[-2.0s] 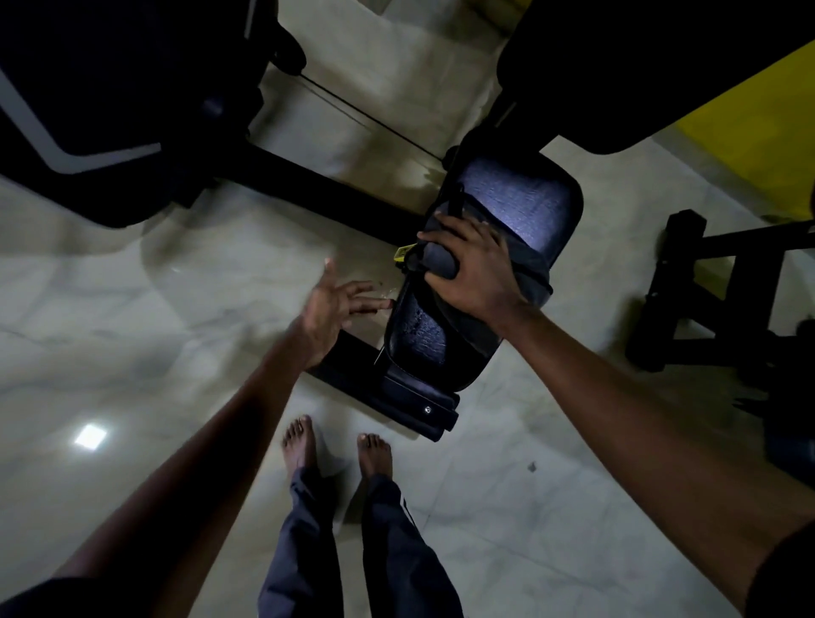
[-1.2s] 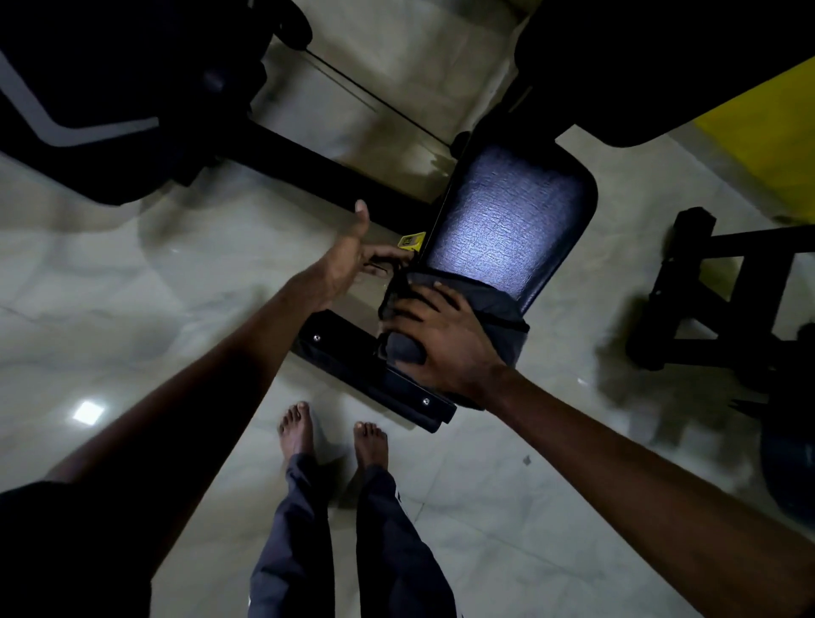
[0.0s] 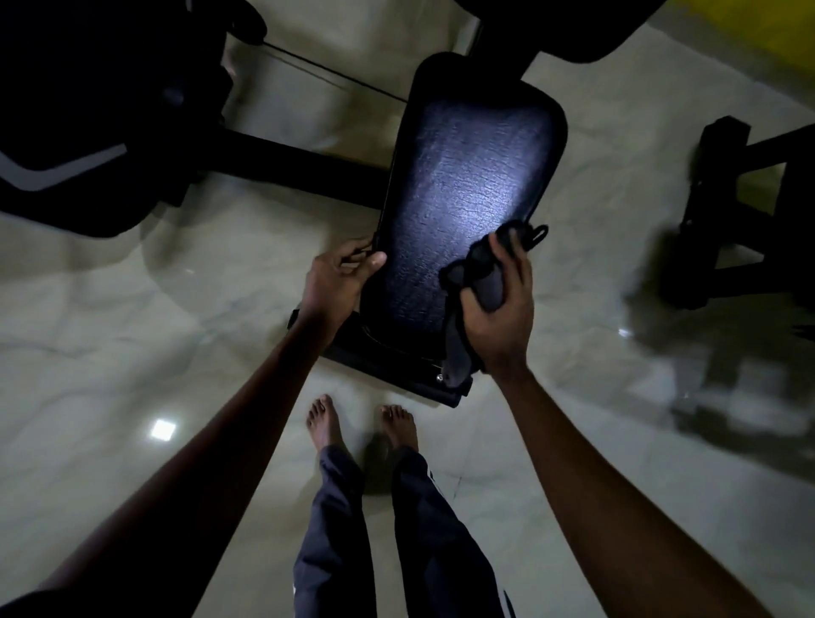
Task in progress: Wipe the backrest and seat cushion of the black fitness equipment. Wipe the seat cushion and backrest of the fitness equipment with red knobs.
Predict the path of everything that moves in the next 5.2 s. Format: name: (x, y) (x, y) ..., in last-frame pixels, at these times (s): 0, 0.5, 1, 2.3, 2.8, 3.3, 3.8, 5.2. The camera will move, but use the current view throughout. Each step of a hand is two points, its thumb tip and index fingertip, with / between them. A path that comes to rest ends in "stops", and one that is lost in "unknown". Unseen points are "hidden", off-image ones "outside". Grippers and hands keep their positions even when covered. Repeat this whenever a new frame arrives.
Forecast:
dark grey cleaning cloth: (479, 296) (480, 306) (456, 360) (420, 346) (380, 311) (365, 321) outside hidden
left hand: (383, 259)/(374, 243) (381, 257)/(369, 235) (385, 258)/(373, 246) (259, 271)/(312, 288) (198, 296)/(242, 297) (142, 285)/(154, 264) unknown
right hand: (470, 286)/(497, 237) (488, 272)/(518, 239) (465, 323)/(481, 312) (380, 354)/(360, 320) (332, 293)/(353, 250) (325, 291)/(330, 266) unknown

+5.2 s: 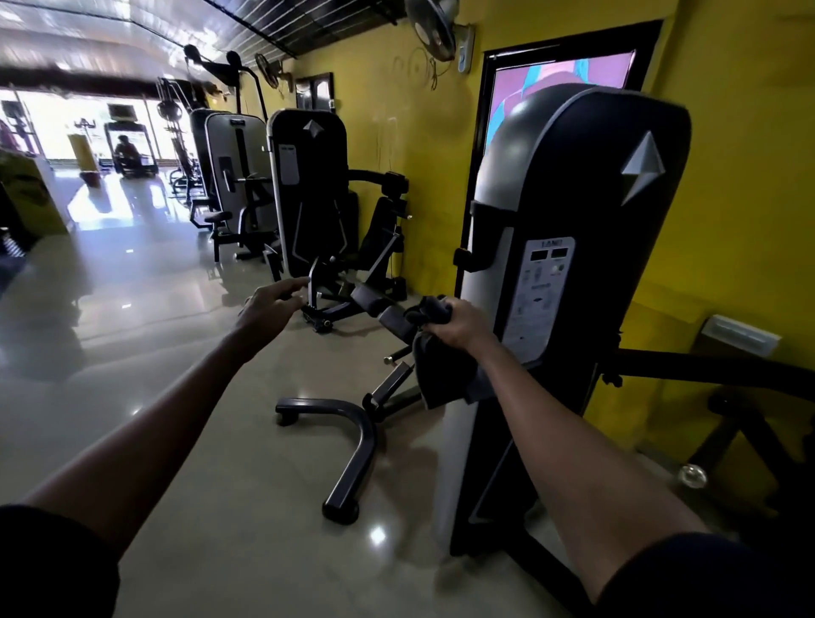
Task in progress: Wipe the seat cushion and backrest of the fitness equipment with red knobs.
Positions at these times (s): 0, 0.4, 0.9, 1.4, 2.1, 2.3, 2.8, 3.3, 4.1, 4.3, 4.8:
dark grey cleaning cloth: (439, 350) (402, 303) (384, 271) (390, 254) (385, 253) (387, 266) (381, 299) (376, 297) (371, 298) (368, 296) (361, 292)
left hand: (304, 297)/(311, 276) (285, 253)/(292, 234) (286, 223)/(294, 211) (314, 218)/(321, 209) (345, 228)/(352, 223) (357, 243)/(365, 239) (363, 281)/(368, 283) (363, 284)/(371, 284) (369, 285)/(374, 288) stops
right hand: (422, 326)/(432, 314) (382, 277)/(395, 270) (373, 245)/(388, 240) (383, 234)/(396, 231) (383, 241)/(393, 240) (386, 257)/(394, 257) (382, 291)/(390, 295) (373, 288)/(385, 294) (375, 294)/(386, 298) (371, 292)/(382, 295) (363, 289)/(371, 293)

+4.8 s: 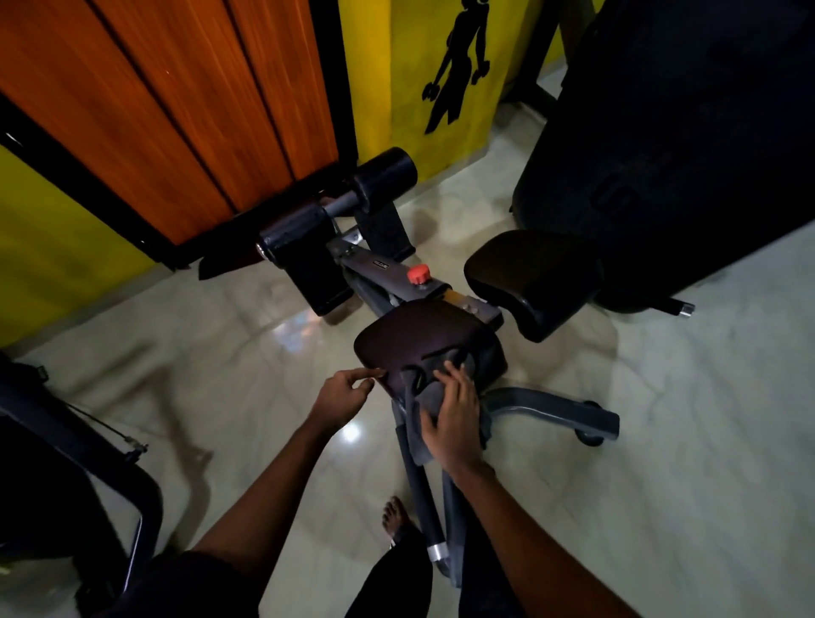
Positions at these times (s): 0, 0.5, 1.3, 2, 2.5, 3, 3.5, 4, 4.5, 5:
dark grey cleaning cloth: (436, 405) (460, 369) (469, 371) (443, 358) (413, 370) (411, 381) (410, 391) (392, 365) (429, 333) (387, 344)
left hand: (369, 381)/(386, 372) (363, 393)/(385, 372) (391, 385)/(386, 373) (398, 400)/(392, 402) (422, 426)/(409, 430) (415, 453)/(402, 443) (418, 461)/(414, 463) (397, 423)/(399, 412) (392, 378)/(407, 389) (392, 380)/(378, 374)
right hand: (422, 403)/(436, 373) (449, 363)/(468, 341) (468, 375)/(475, 341) (412, 348)/(415, 339) (386, 380)/(373, 368) (388, 411)/(384, 400) (394, 420)/(384, 407) (377, 369)/(372, 360) (398, 350)/(402, 330) (364, 358)/(360, 343)

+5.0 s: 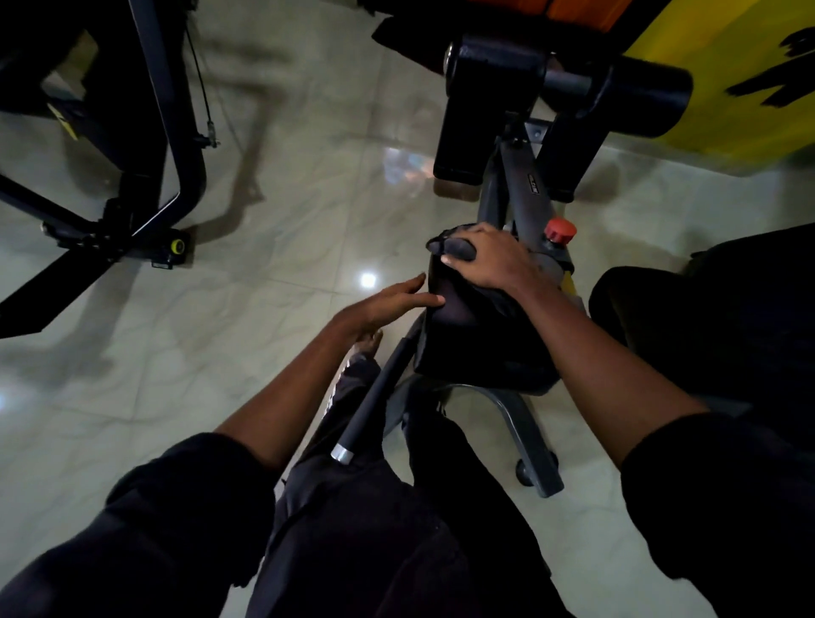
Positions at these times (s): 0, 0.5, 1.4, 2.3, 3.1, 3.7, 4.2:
dark grey cleaning cloth: (471, 265) (461, 239) (522, 251) (584, 330) (676, 358) (638, 378) (707, 406)
left hand: (445, 303)/(437, 282) (440, 305)/(436, 298) (463, 261)/(441, 238) (523, 269)/(517, 260) (561, 300)/(557, 276) (588, 319)/(585, 292) (612, 351)/(627, 313)
right hand: (440, 258)/(450, 240) (424, 230)/(438, 222) (502, 236)/(519, 232) (563, 293)/(573, 283) (625, 349)/(637, 327) (616, 408)/(614, 365) (668, 406)/(696, 373)

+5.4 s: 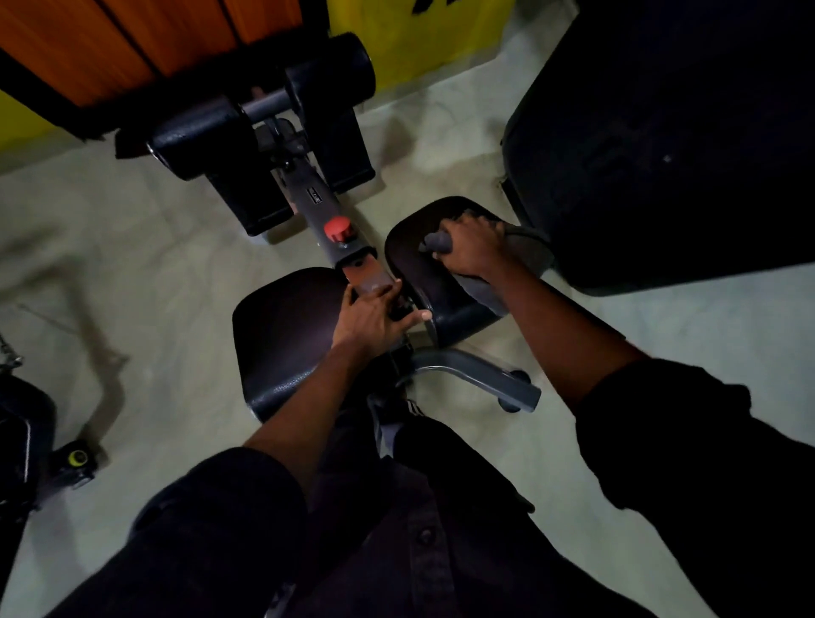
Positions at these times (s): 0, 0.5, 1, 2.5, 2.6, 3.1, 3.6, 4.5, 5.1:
dark grey cleaning cloth: (494, 261) (474, 250) (433, 238) (524, 234) (526, 234) (511, 225) (530, 248) (516, 285) (451, 360)
left hand: (427, 310)/(400, 279) (405, 307)/(382, 271) (352, 283)/(331, 263) (430, 229)/(408, 224) (433, 228)/(407, 224) (431, 227)/(412, 216) (433, 229)/(412, 222) (407, 268)/(407, 243) (357, 273)/(375, 257)
right hand: (433, 261)/(445, 235) (423, 254)/(436, 229) (391, 249)/(395, 233) (493, 213)/(490, 213) (495, 213)/(493, 215) (488, 208)/(485, 223) (509, 224)/(505, 224) (518, 258)/(547, 255) (419, 364)/(428, 322)

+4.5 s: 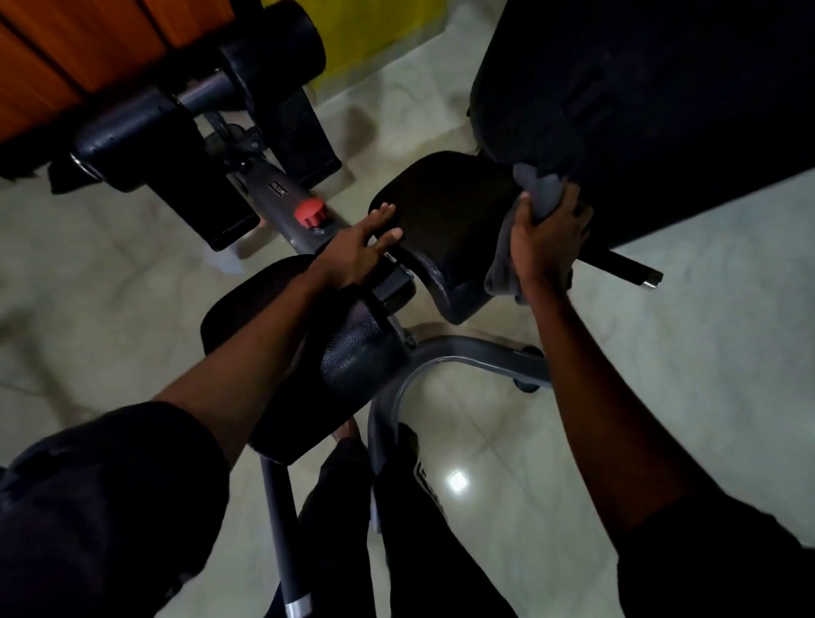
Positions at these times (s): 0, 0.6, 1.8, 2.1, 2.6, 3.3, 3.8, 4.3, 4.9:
dark grey cleaning cloth: (530, 232) (470, 332) (416, 227) (402, 227) (369, 261) (364, 249) (271, 265) (223, 325) (234, 351)
left hand: (399, 235)/(393, 208) (340, 252)/(358, 231) (296, 252)/(298, 264) (293, 254)/(295, 259) (246, 287)/(258, 275) (235, 291)/(248, 284) (173, 290)/(213, 306) (161, 269)/(209, 295) (154, 265)/(217, 302)
right hand: (528, 197)/(559, 190) (432, 345)/(435, 292) (368, 246)/(372, 224) (353, 245)/(357, 233) (333, 267)/(379, 260) (307, 256)/(336, 240) (222, 288)/(237, 266) (174, 342)/(183, 327) (191, 369)/(195, 347)

